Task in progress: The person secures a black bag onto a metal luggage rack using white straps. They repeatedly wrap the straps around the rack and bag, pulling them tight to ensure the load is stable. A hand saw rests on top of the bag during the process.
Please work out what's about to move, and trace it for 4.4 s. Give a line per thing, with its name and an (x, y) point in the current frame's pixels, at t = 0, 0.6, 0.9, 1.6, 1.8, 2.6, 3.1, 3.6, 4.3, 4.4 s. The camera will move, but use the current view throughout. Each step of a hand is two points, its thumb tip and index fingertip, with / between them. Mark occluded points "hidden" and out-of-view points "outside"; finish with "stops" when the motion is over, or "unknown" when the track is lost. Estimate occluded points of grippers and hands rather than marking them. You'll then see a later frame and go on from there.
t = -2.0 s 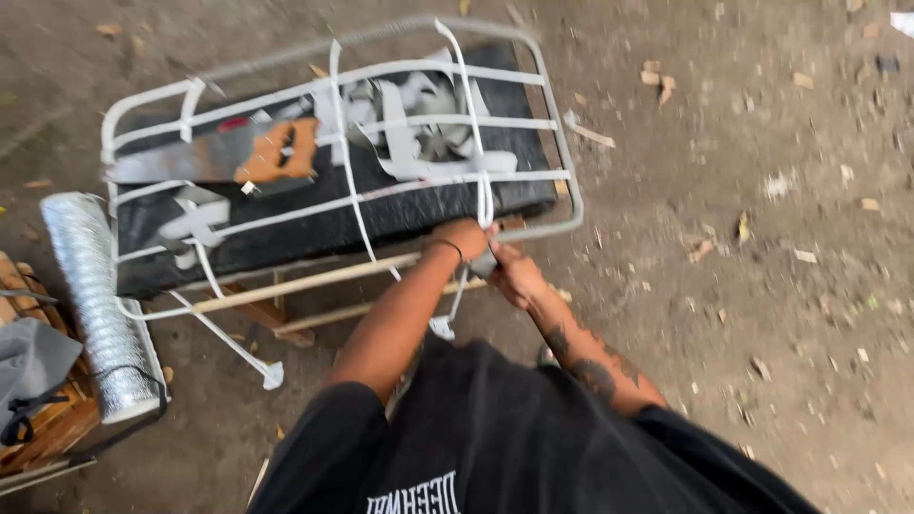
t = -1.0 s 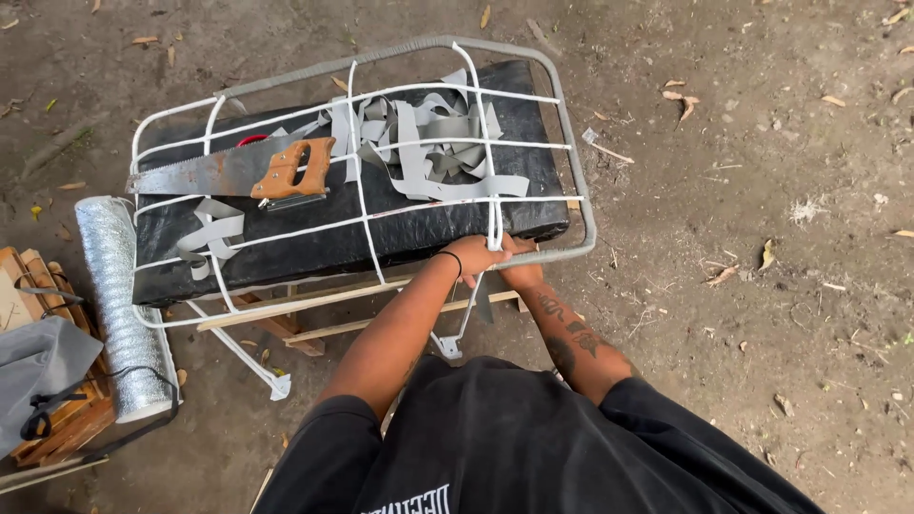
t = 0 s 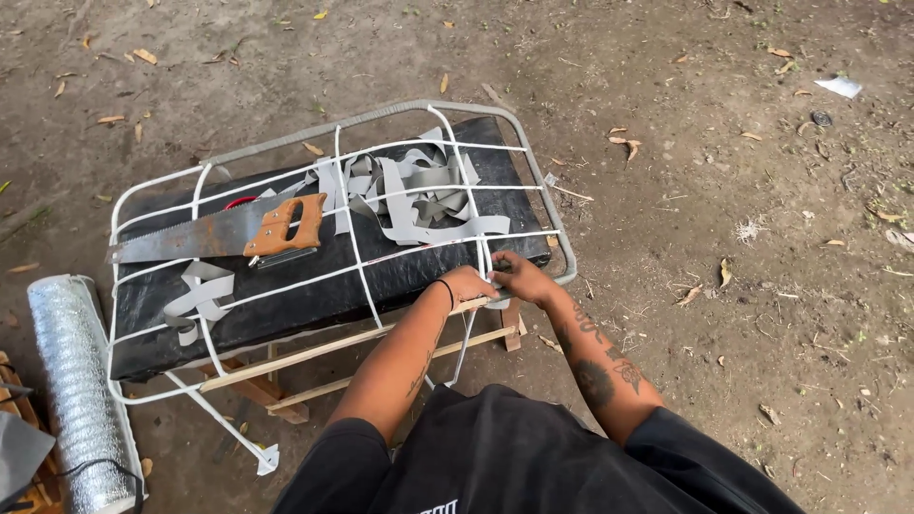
grey strap: (498, 286) (499, 275) (511, 289) (504, 293) (502, 300) (499, 305) (500, 314) (504, 297) (503, 328) (500, 331)
left hand: (496, 295)/(484, 294) (489, 293)/(469, 264) (494, 301)/(496, 270) (493, 287)/(500, 282) (490, 288)/(501, 285) (489, 290)/(492, 290) (486, 302)/(479, 292) (492, 289)/(497, 280) (481, 303)/(482, 298) (482, 314)/(477, 302)
right hand: (487, 271)/(488, 259) (499, 272)/(510, 253) (499, 300)/(518, 276) (517, 272)/(496, 302) (510, 271)/(497, 298) (503, 276)/(497, 293) (498, 293)/(496, 298) (505, 268)/(506, 280) (490, 299)/(495, 305) (490, 302)/(494, 310)

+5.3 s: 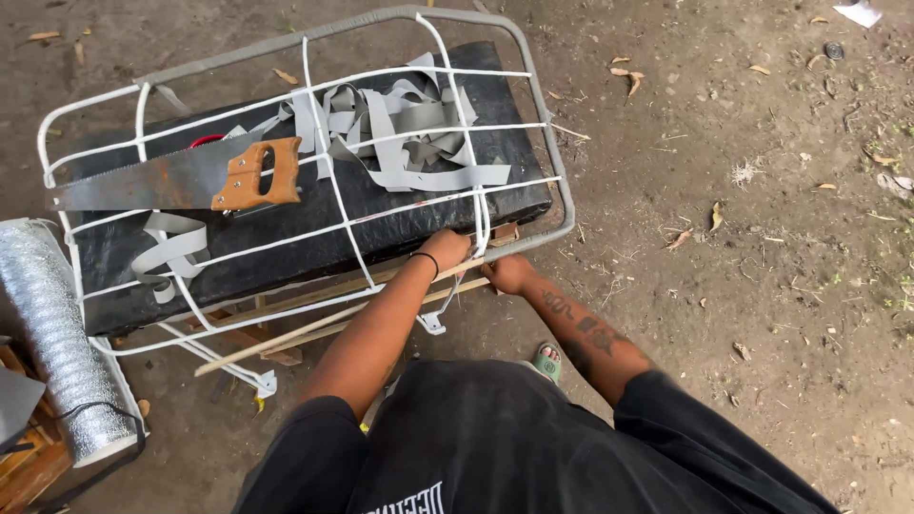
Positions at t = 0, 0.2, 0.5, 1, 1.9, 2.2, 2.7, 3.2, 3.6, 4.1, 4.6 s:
grey strap: (483, 264) (478, 259) (476, 274) (477, 262) (483, 248) (480, 246) (458, 225) (486, 264) (492, 280) (491, 273) (483, 287)
thin wooden stick: (328, 320) (324, 325) (310, 310) (311, 312) (304, 305) (312, 302) (312, 302) (304, 300) (302, 303) (330, 306) (323, 307)
left hand: (465, 263)/(461, 255) (460, 269)/(448, 273) (470, 248)/(462, 260) (481, 256)/(461, 266) (470, 242)/(467, 242) (461, 233)/(447, 250) (453, 216)/(446, 208) (490, 273)/(490, 268) (460, 274)/(450, 272) (460, 253)/(454, 274) (467, 262)/(455, 270)
right hand: (476, 266)/(492, 284) (479, 259)/(488, 264) (468, 268)/(474, 273) (466, 278)/(470, 276) (484, 239)/(481, 237) (499, 230)/(485, 229) (502, 227)/(484, 233) (473, 249)/(473, 262) (471, 252)/(484, 279) (467, 259)/(486, 279) (473, 275)/(478, 298)

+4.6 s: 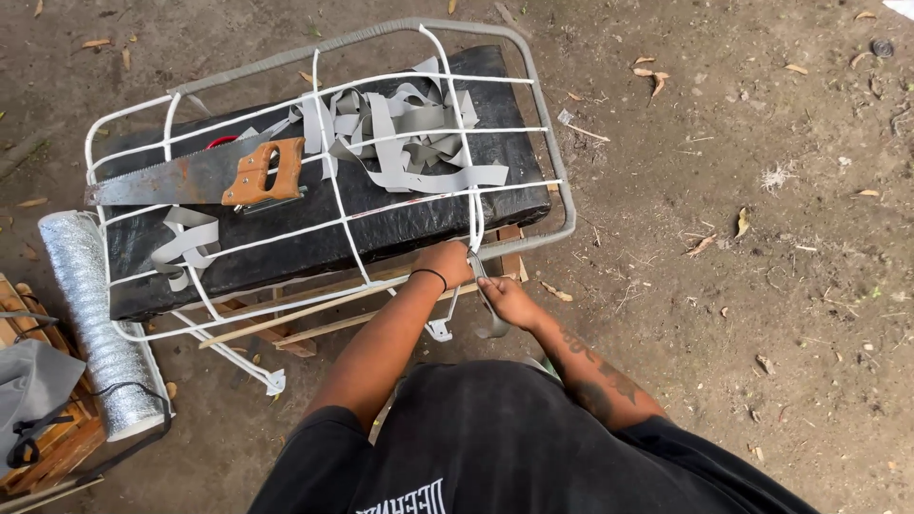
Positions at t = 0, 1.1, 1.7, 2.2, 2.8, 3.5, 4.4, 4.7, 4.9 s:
white metal luggage rack: (336, 184) (336, 180) (335, 183) (337, 186) (335, 187) (318, 183) (317, 180) stops
grey strap: (487, 291) (477, 249) (481, 229) (485, 271) (474, 261) (455, 255) (465, 269) (463, 266) (459, 256)
thin wooden stick: (328, 304) (320, 297) (317, 298) (318, 303) (312, 351) (331, 332) (294, 352) (296, 346) (393, 290)
left hand: (470, 266)/(458, 274) (467, 239)/(463, 256) (482, 245)/(476, 228) (474, 255)/(454, 266) (465, 246)/(451, 287) (455, 259)/(431, 266) (451, 277)/(429, 266) (455, 275)/(433, 262) (456, 268)/(436, 272)
right hand: (478, 279)/(482, 302) (459, 235)/(490, 226) (487, 232)/(462, 268) (458, 259)/(473, 288) (468, 276)/(490, 286) (454, 264)/(480, 278) (461, 276)/(466, 294) (452, 261)/(467, 278) (454, 255)/(463, 273)

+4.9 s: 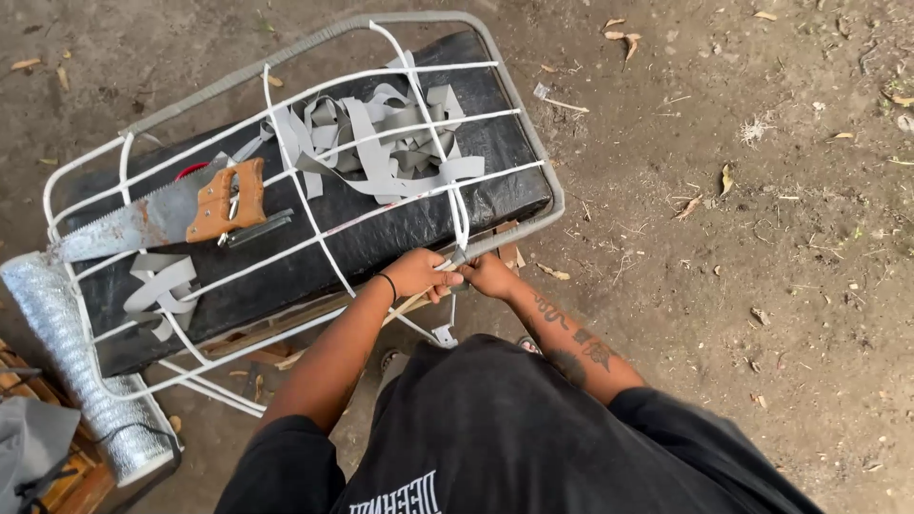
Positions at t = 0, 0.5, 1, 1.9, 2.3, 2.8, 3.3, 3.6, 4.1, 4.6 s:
grey strap: (461, 263) (463, 256) (448, 245) (457, 241) (464, 252) (463, 267) (461, 273) (450, 276) (455, 259) (446, 271)
thin wooden stick: (400, 310) (389, 312) (292, 355) (296, 356) (286, 359) (323, 349) (324, 349) (384, 317) (394, 309) (292, 362)
left hand: (462, 279)/(441, 285) (455, 245)/(462, 284) (444, 252)/(447, 272) (444, 265)/(448, 257) (452, 267)/(452, 244) (447, 266)/(448, 241) (448, 266)/(447, 242) (443, 258)/(442, 281) (448, 254)/(454, 277) (444, 299)/(436, 305)
right hand: (456, 262)/(467, 279) (451, 257)/(462, 247) (466, 300)/(478, 291) (465, 226)/(451, 236) (471, 235)/(484, 240) (446, 245)/(458, 247) (468, 283)/(471, 309) (446, 273)/(455, 290) (447, 256)/(459, 271) (447, 258)/(450, 277)

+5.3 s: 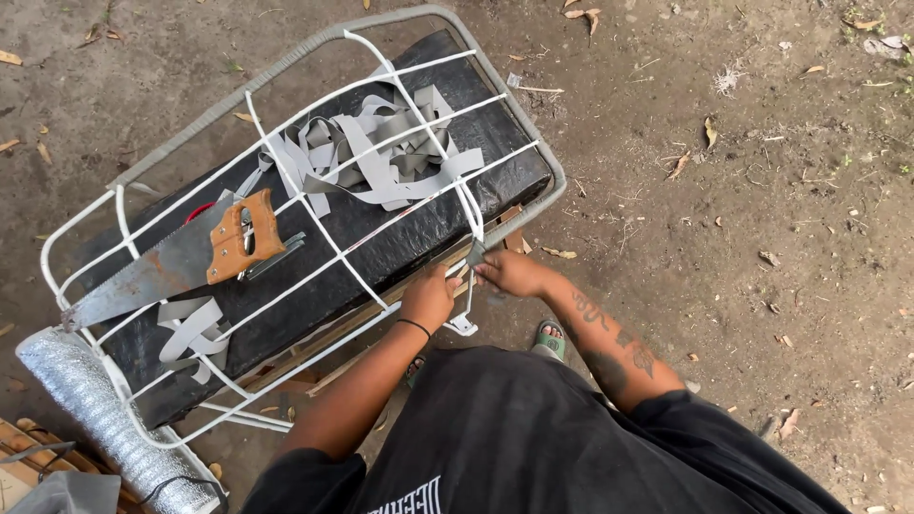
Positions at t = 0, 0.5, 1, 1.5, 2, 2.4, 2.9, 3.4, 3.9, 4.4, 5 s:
grey strap: (476, 257) (476, 255) (472, 250) (449, 260) (479, 282) (468, 267) (474, 276) (472, 254) (445, 246) (468, 288) (463, 269)
thin wooden stick: (343, 371) (413, 333) (419, 320) (334, 383) (410, 328) (386, 352) (453, 275) (408, 331) (452, 282) (368, 378) (362, 372)
left hand: (461, 279)/(444, 272) (453, 263)/(452, 280) (470, 247)/(467, 270) (461, 267)/(446, 293) (464, 294)/(434, 254) (458, 298)/(450, 295) (452, 289)/(445, 265) (462, 244)/(471, 297) (461, 255)/(459, 274) (455, 309)/(459, 282) (461, 287)/(438, 283)
right hand: (475, 269)/(487, 286) (459, 265)/(469, 282) (461, 261)/(467, 282) (457, 242)/(460, 281) (468, 266)/(466, 273) (464, 268)/(466, 280) (477, 282)/(487, 301) (456, 269)/(465, 276) (479, 301)/(480, 306) (456, 267)/(463, 290) (460, 274)/(478, 296)

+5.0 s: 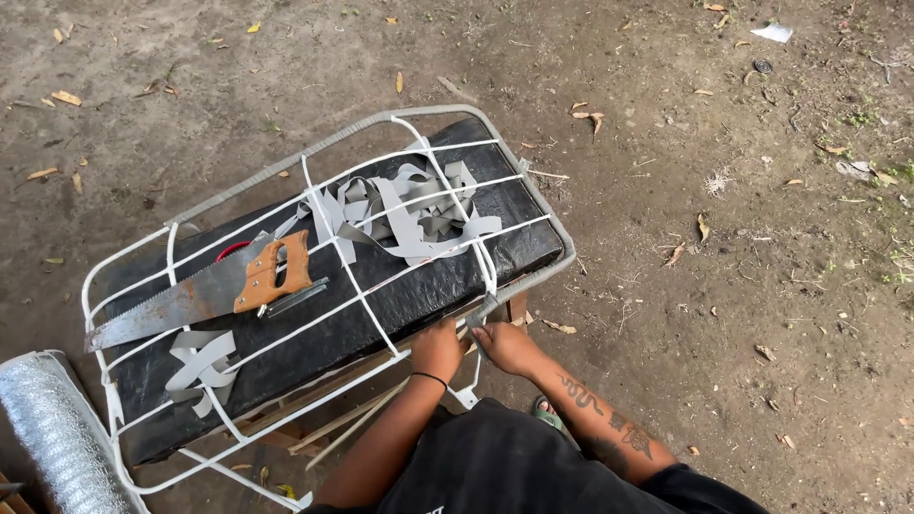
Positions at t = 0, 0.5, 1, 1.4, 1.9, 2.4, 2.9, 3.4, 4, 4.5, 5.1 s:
grey strap: (476, 321) (471, 324) (472, 312) (461, 309) (470, 318) (473, 325) (470, 316) (455, 311) (457, 312) (473, 309) (458, 315)
thin wooden stick: (364, 417) (335, 413) (415, 370) (447, 340) (404, 383) (403, 373) (388, 388) (450, 341) (396, 386) (402, 379) (291, 418)
left hand: (471, 339)/(449, 334) (469, 345)/(449, 338) (462, 305)/(461, 334) (454, 308)/(440, 333) (455, 309)/(461, 312) (466, 305)/(452, 343) (460, 306)/(455, 346) (446, 317)/(448, 340) (448, 320)/(451, 319) (461, 308)/(448, 344) (463, 314)/(439, 342)
right hand: (473, 326)/(487, 349) (463, 331)/(473, 346) (459, 335)/(466, 335) (462, 329)/(472, 358) (461, 323)/(464, 351) (468, 339)/(476, 359) (454, 318)/(456, 326) (447, 316)/(464, 341) (452, 321)/(462, 337) (454, 322)/(470, 339) (418, 266)/(420, 274)

